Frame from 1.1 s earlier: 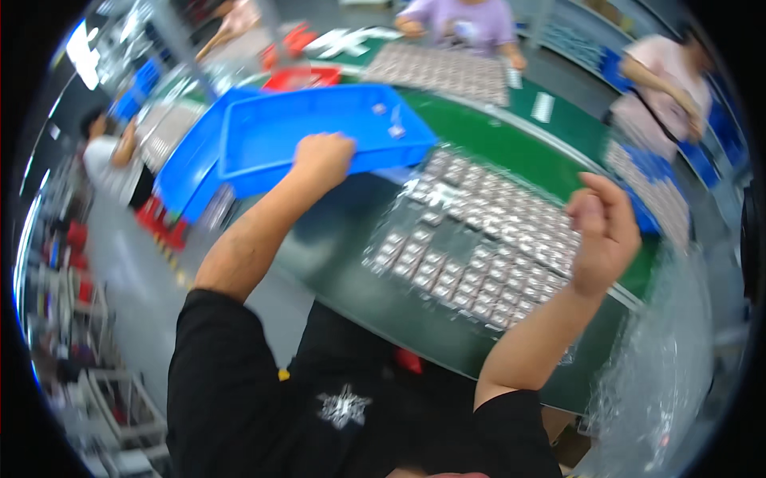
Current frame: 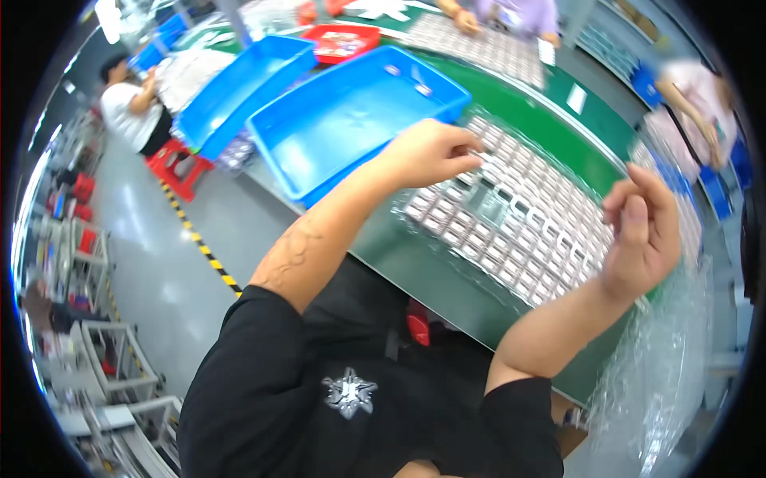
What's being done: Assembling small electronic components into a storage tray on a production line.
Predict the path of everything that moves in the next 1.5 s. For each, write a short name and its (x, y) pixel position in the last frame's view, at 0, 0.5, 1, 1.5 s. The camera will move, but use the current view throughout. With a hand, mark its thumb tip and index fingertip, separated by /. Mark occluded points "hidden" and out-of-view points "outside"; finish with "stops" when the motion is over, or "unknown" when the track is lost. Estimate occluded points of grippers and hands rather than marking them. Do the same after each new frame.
left hand: (480, 166)/(477, 155) (485, 215)/(492, 209) (466, 205)/(489, 192) (465, 209)/(480, 196)
right hand: (634, 198)/(634, 166) (534, 189)/(533, 171) (515, 176)/(503, 173) (500, 180)/(483, 175)

